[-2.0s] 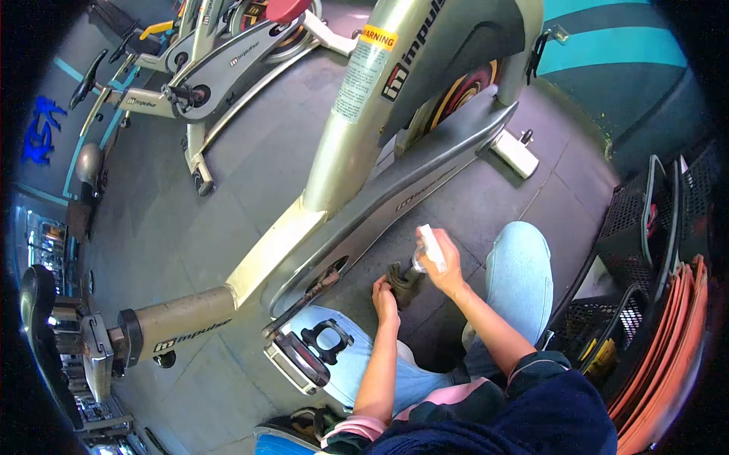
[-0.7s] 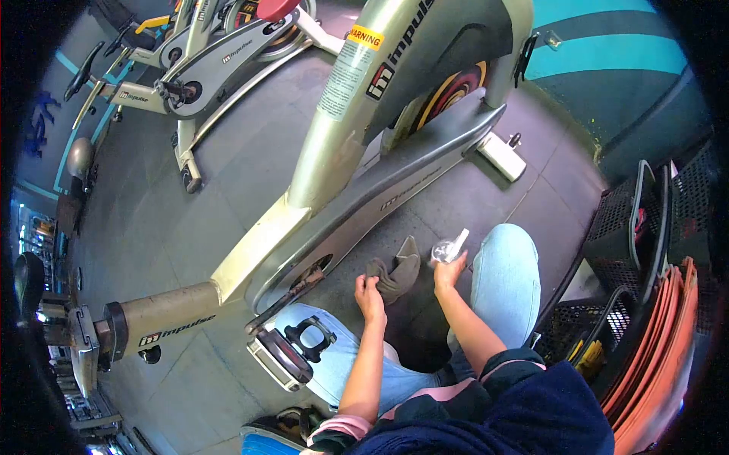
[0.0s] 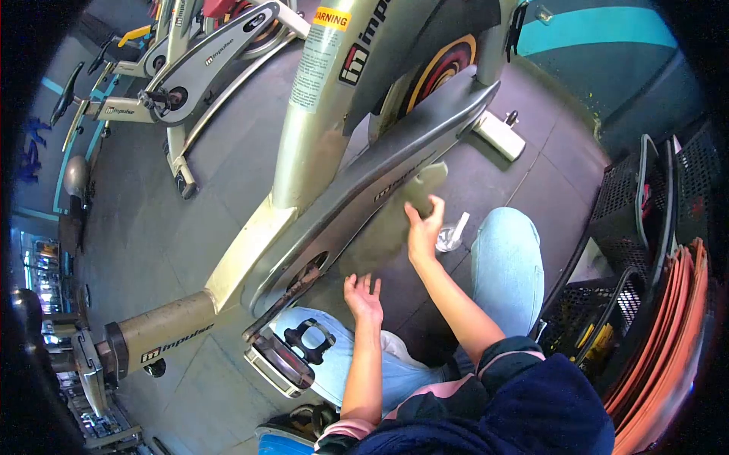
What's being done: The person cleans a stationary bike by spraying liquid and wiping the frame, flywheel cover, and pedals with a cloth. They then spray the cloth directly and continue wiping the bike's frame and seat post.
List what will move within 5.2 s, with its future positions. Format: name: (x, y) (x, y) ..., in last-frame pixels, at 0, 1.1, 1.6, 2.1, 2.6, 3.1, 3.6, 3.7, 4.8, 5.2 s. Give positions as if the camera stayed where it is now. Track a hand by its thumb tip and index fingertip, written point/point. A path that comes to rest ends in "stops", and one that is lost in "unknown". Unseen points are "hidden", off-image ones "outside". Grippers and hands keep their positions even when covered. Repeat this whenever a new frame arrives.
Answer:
olive-gray cloth: (390, 225) (338, 240) (408, 176) (372, 221) (391, 190) (364, 179) (463, 147) (454, 146) (459, 149) (451, 150)
left hand: (350, 276)/(356, 271) (329, 284)/(338, 267) (379, 224)/(372, 215) (332, 261)/(339, 252) (330, 265)/(339, 253) (345, 255)/(351, 245) (446, 206)/(448, 201) (423, 218)/(423, 211) (446, 197)/(444, 192) (417, 223)/(415, 215)
right hand: (409, 205)/(423, 197) (338, 259)/(338, 238) (426, 173)/(433, 153) (382, 211)/(398, 200) (397, 175)/(420, 164) (359, 203)/(355, 180) (477, 97)/(476, 87) (467, 105)/(467, 96) (444, 69)/(450, 67) (466, 109)/(460, 96)

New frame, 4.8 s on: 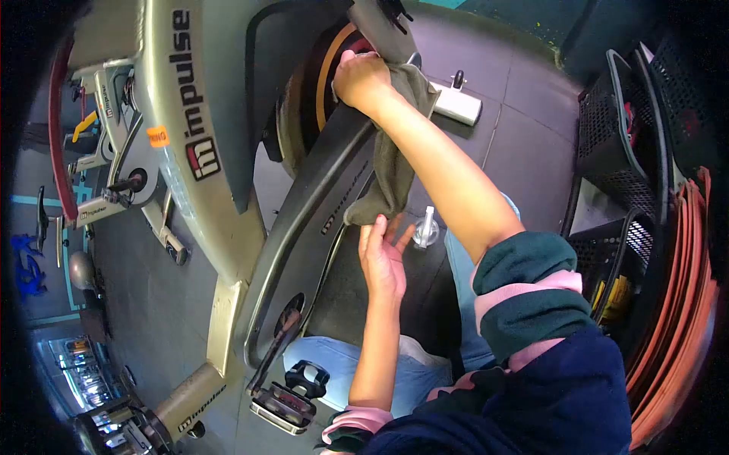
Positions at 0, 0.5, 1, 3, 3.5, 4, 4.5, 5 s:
olive-gray cloth: (393, 148) (374, 162) (337, 206) (259, 313) (300, 285) (262, 304) (330, 213) (366, 203)
left hand: (381, 218)/(381, 209) (366, 248)/(365, 237) (330, 291)/(334, 280) (334, 317)/(318, 310) (321, 315)/(322, 302) (315, 318)/(314, 301) (360, 298)/(356, 292) (361, 288)/(357, 280)
right hand: (345, 69)/(352, 64) (375, 110)/(362, 99) (331, 182)/(322, 168) (254, 359)/(244, 357) (296, 238)/(276, 237) (261, 346)/(247, 343) (338, 177)/(331, 155) (359, 162)/(376, 135)

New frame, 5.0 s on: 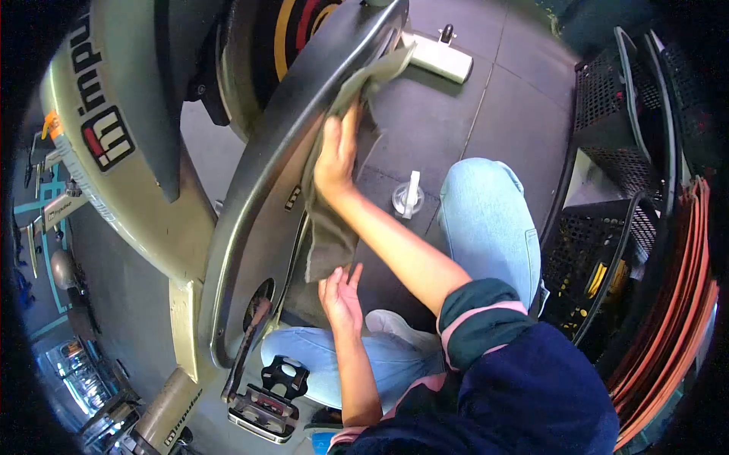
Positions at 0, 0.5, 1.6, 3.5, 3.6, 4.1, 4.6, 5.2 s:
clear spray bottle: (408, 197) (408, 197) (408, 197) (503, 60) (510, 79) (505, 93) (485, 84) (471, 76)
olive-gray cloth: (339, 171) (300, 252) (316, 227) (366, 210) (379, 202) (287, 231) (265, 265) (262, 298)
left hand: (337, 270)/(333, 260) (307, 304)/(314, 293) (307, 278)/(312, 266) (343, 207)/(327, 174) (354, 200)/(324, 151) (216, 227)/(149, 178) (192, 276)/(158, 256) (173, 301)/(153, 288)
right hand: (330, 119)/(352, 86) (290, 250)/(302, 226) (341, 160)/(319, 160) (496, 24)/(510, 4) (499, 61)/(514, 49) (502, 79)/(517, 69) (480, 67)/(496, 57) (463, 52)/(486, 29)

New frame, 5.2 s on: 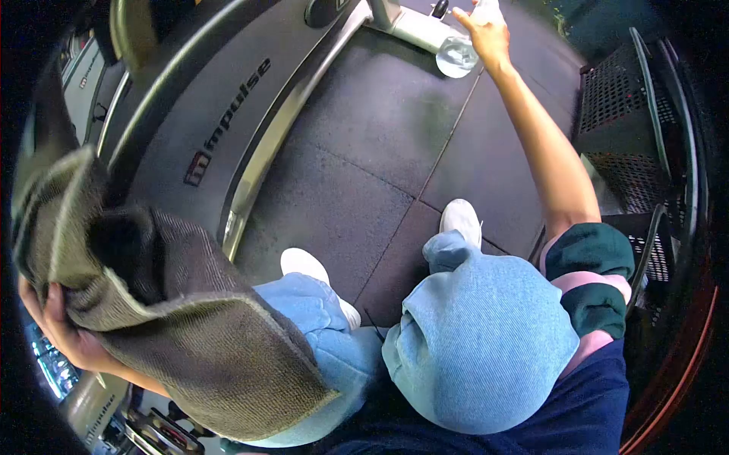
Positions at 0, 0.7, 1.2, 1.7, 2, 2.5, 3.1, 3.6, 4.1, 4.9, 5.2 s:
clear spray bottle: (465, 45) (611, 34) outside (498, 28) (490, 83) (460, 101) (472, 101) (519, 87) stops
olive-gray cloth: (160, 301) (127, 272) (118, 289) (117, 258) (116, 245) (103, 273) (427, 122) (435, 71) (441, 53) (446, 31) (451, 40)
left hand: (59, 289)/(40, 269) (42, 288)/(27, 267) unknown

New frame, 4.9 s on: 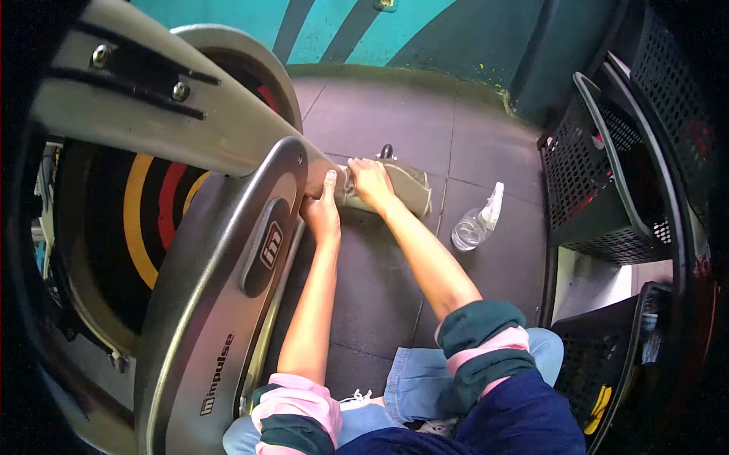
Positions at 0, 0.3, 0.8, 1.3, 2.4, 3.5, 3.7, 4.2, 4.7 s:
olive-gray cloth: (395, 189) (400, 204) (380, 204) (367, 196) (390, 168) (368, 174) (385, 199) (406, 207) (398, 220)
left hand: (332, 173)/(321, 172) (327, 178)/(318, 176) (310, 186)/(303, 178) (307, 191)/(309, 182) (312, 187)/(312, 182) (325, 182)/(315, 176) (322, 183)/(313, 179) (322, 181)/(312, 175) (328, 180)/(316, 170)
right hand: (355, 176)/(351, 162) (368, 203)/(359, 190) (355, 168)/(356, 159) (346, 183)/(346, 167) (401, 150)/(395, 140) (359, 183)/(352, 176) (386, 200)/(375, 190) (413, 205)/(415, 194) (417, 214)/(430, 209)

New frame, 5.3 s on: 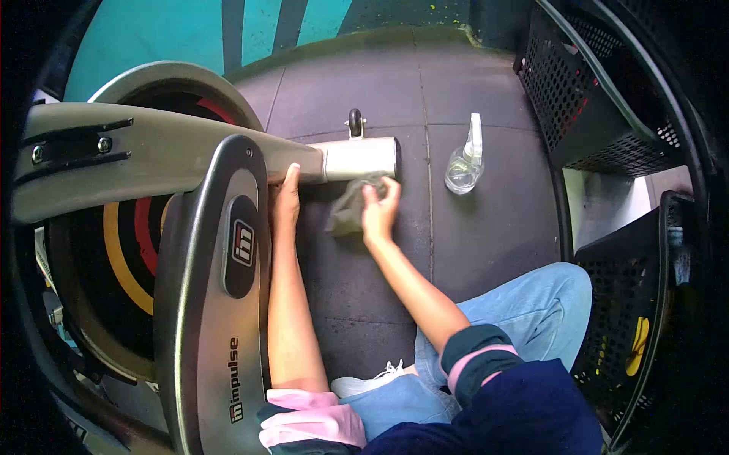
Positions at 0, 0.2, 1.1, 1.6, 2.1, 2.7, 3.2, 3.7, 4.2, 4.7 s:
olive-gray cloth: (355, 205) (391, 191) (392, 179) (389, 199) (391, 185) (396, 163) (369, 167) (375, 161) (376, 166) (375, 289)
left hand: (295, 163)/(282, 158) (295, 163)/(282, 158) (294, 164)/(285, 162) (292, 162)/(287, 160) (295, 162)/(290, 160) (297, 164)/(284, 160) (301, 162)/(290, 158) (297, 165)/(287, 161) (298, 165)/(288, 162) (362, 264)/(348, 247)
right hand: (366, 186)/(381, 177) (397, 177)/(407, 164) (400, 156)/(399, 144) (401, 173)/(406, 164) (401, 155)/(405, 146) (354, 155)/(355, 152) (328, 145)/(327, 145) (335, 163)/(325, 158) (340, 168)/(328, 161) (374, 239)/(365, 231)

